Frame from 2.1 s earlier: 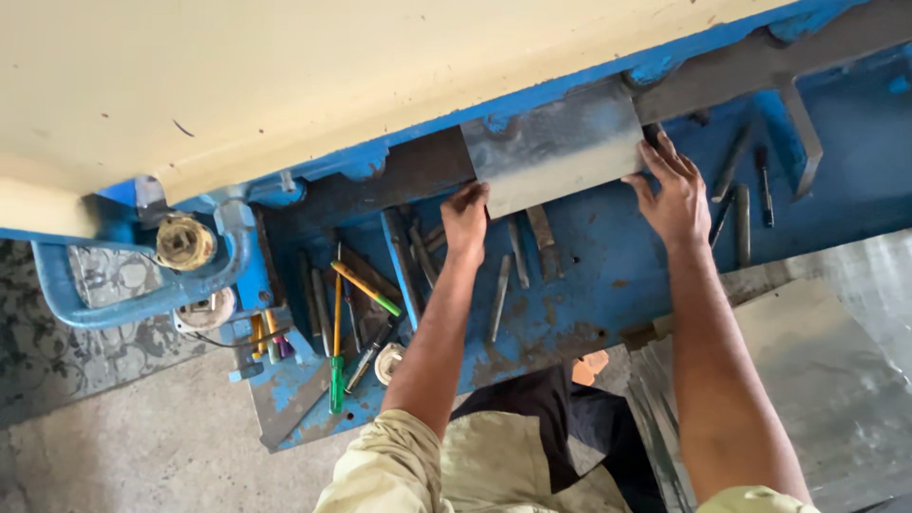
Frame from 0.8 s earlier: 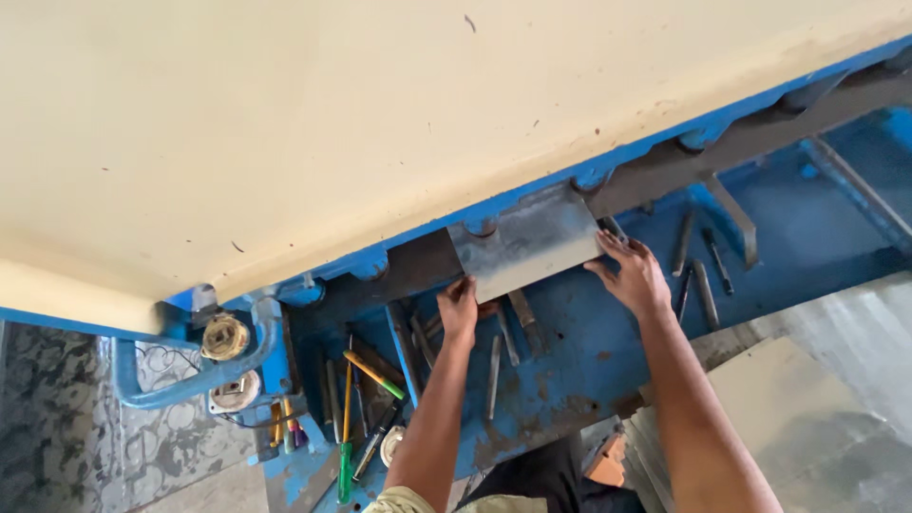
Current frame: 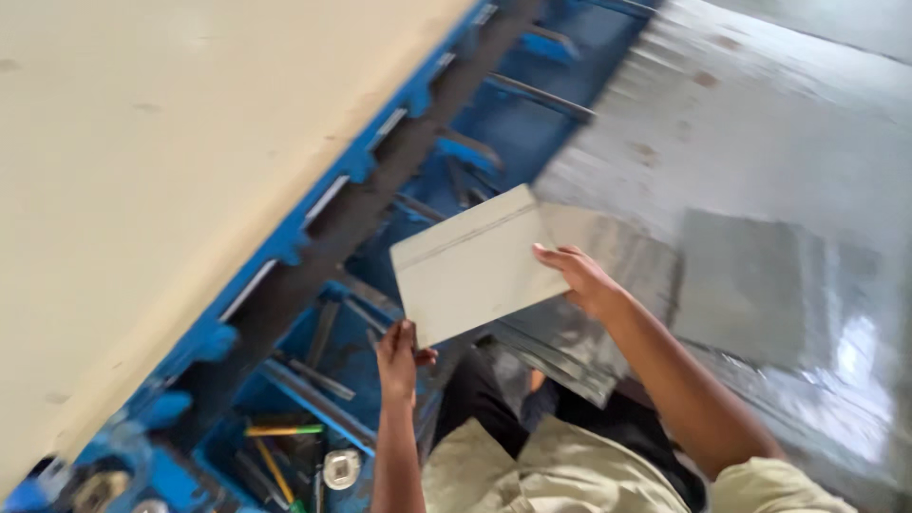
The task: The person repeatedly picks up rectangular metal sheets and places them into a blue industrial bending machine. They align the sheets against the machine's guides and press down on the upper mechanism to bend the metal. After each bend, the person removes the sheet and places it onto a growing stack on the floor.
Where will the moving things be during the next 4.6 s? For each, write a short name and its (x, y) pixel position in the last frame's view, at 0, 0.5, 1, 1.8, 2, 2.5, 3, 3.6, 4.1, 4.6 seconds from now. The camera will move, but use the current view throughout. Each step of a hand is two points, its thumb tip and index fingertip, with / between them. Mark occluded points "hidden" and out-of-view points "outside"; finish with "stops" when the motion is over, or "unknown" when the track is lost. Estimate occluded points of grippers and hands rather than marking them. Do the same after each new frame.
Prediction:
rectangular metal sheet: (477, 265) (772, 301) (724, 291) (724, 291) (724, 291) (724, 291) hidden hidden hidden hidden
rectangular metal sheet: (606, 271) (606, 271) (578, 285) (336, 337) (314, 315) (307, 290) (306, 253) (303, 244) stops
left hand: (405, 323)/(415, 321) (516, 293)/(496, 281) (522, 270)/(504, 272) (347, 361)/(358, 359) (381, 325)/(395, 333) (293, 348)/(294, 359) (300, 309)/(300, 308) (300, 303)/(302, 301) stops
right hand: (541, 250)/(553, 253) (801, 376)/(767, 376) (676, 399)/(656, 392) (458, 426)/(447, 427) (427, 384)/(422, 363) (414, 285)/(378, 263) (394, 230)/(378, 200) (379, 225)/(371, 191) stops

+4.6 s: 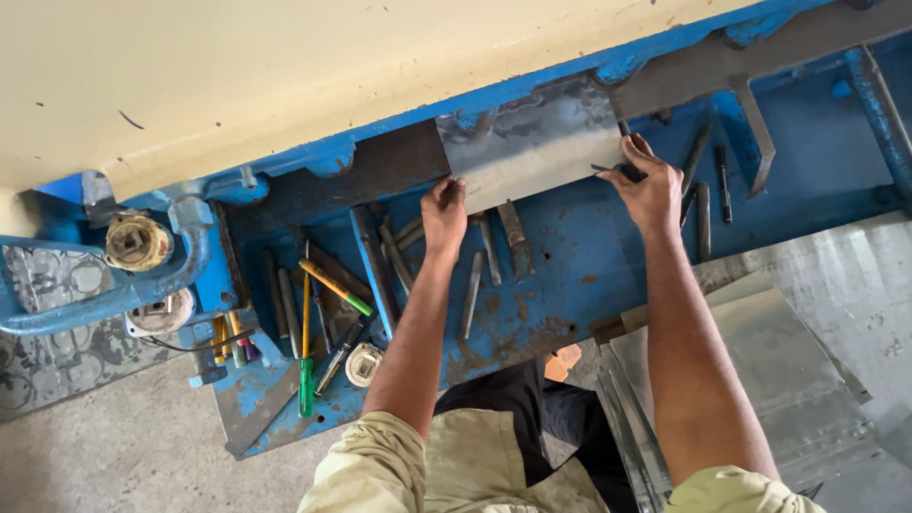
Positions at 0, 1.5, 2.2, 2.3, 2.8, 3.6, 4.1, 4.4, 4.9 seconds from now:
left hand: (461, 182)/(460, 178) (458, 182)/(465, 178) (463, 182)/(465, 178) (462, 180)/(469, 179) (458, 182)/(465, 178) (459, 182)/(466, 184) (460, 183)/(464, 185) (457, 186)/(463, 189) (466, 195)/(470, 194)

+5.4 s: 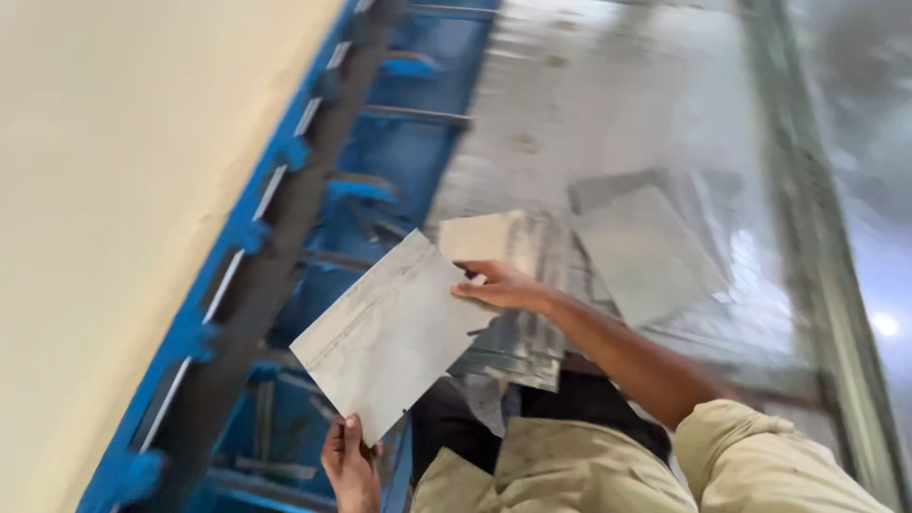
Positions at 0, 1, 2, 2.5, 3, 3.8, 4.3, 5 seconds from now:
rectangular metal sheet: (395, 336) (613, 217) stops
rectangular metal sheet: (484, 249) (484, 249) (460, 320) (381, 389) (333, 466) (152, 369) (161, 346) (162, 343)
small dark scriber tool: hidden (492, 356) (503, 354) (458, 425) hidden hidden hidden hidden
left hand: (353, 419)/(363, 418) (493, 363)/(476, 337) (498, 357)/(489, 345) (473, 404)/(467, 391) (348, 416)/(360, 410) (285, 394)/(294, 396) (249, 396)/(253, 386) (230, 390)/(240, 386)
right hand: (457, 289)/(460, 270) (616, 325)/(611, 333) (518, 350)/(520, 356) (519, 356)/(522, 369) (437, 286)/(450, 293) (316, 308)/(270, 283) (301, 290)/(289, 276) (301, 283)/(279, 266)

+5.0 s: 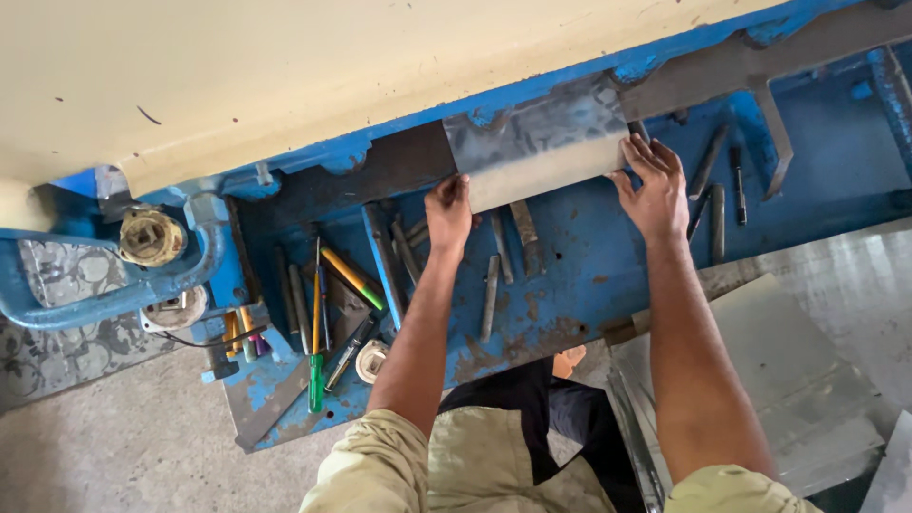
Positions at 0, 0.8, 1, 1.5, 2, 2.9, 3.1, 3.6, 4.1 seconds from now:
left hand: (465, 178)/(470, 180) (464, 175)/(470, 178) (463, 177)/(467, 178) (454, 178)/(461, 184) (451, 180)/(458, 184) (467, 180)/(473, 190) (468, 183)/(475, 191) (468, 184)/(474, 189) (481, 202)/(481, 194)
right hand: (613, 173)/(625, 139) (612, 173)/(625, 142) (612, 171)/(625, 139) (607, 174)/(620, 139) (612, 170)/(622, 138) (619, 178)/(632, 143) (618, 180)/(630, 145) (618, 179)/(634, 145) (627, 203)/(640, 173)

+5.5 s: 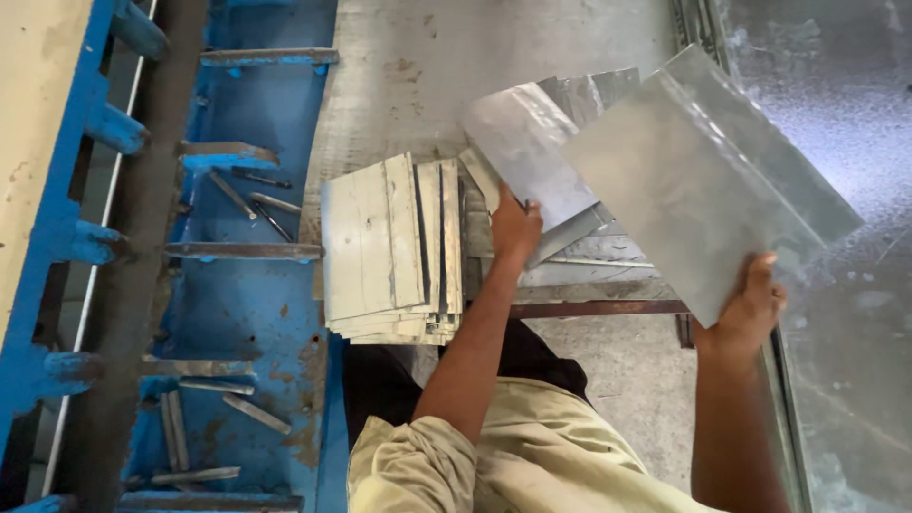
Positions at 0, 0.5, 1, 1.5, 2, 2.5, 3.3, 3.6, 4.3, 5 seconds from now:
rectangular metal sheet: (712, 182) (542, 184) (544, 178) (539, 183) (539, 177) (526, 161) hidden hidden hidden hidden
bunch of metal sheets: (584, 121) (584, 121) (567, 152) (560, 162) (553, 155) (543, 141) (448, 142) (442, 142) (461, 143) (459, 138)
left hand: (534, 208)/(504, 184) (501, 207)/(471, 196) (536, 227)/(479, 195) (538, 232)/(487, 191) (536, 232)/(496, 201) (539, 213)/(485, 202) (493, 175)/(436, 153) (474, 178)/(418, 156) (495, 174)/(438, 149) (497, 177)/(443, 149)
right hand: (770, 256)/(748, 235) (584, 252)/(582, 270) (623, 123)/(634, 140) (605, 136)/(635, 140) (602, 131)/(652, 123) (583, 92)/(583, 113) (512, 95)/(484, 131) (616, 196)/(636, 190) (600, 128)/(617, 138) (578, 92)/(593, 92)

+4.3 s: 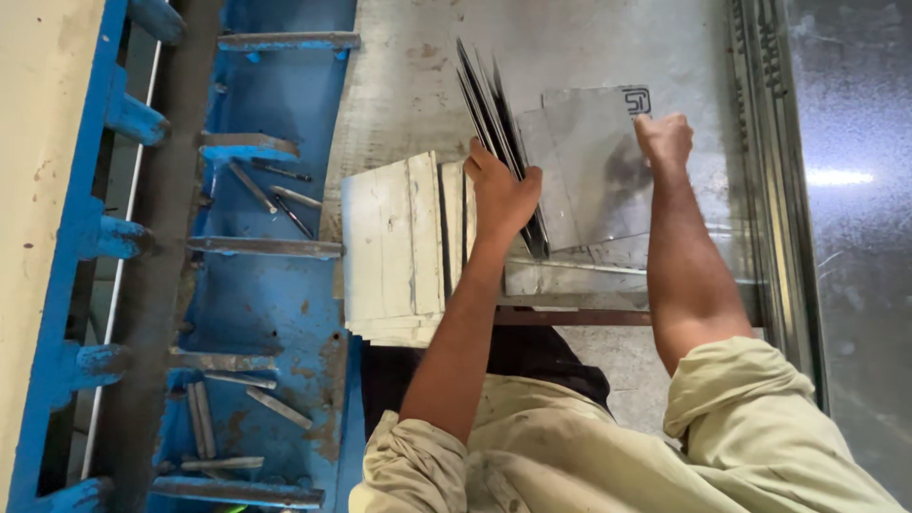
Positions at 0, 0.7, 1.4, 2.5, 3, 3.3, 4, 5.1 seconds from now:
bunch of metal sheets: (500, 143) (505, 144) (500, 142) (499, 147) (494, 137) (500, 140) (532, 138) (549, 15)
metal sheet with black logo: (591, 168) (594, 164) (594, 179) (557, 170) (497, 137) (508, 132) (540, 126) hidden
left hand: (530, 170)/(470, 141) (533, 175)/(476, 142) (532, 180)/(480, 145) (532, 184)/(483, 150) (540, 150)/(470, 142) (546, 167)/(476, 144) (559, 158)/(502, 123) (536, 69)/(536, 61)
right hand: (641, 117)/(658, 128) (620, 77)/(636, 77) (550, 148)/(580, 116) (518, 84)/(534, 71) (578, 120)/(565, 123) (557, 299)/(573, 211) (544, 228)/(558, 202) (530, 71)/(535, 74)

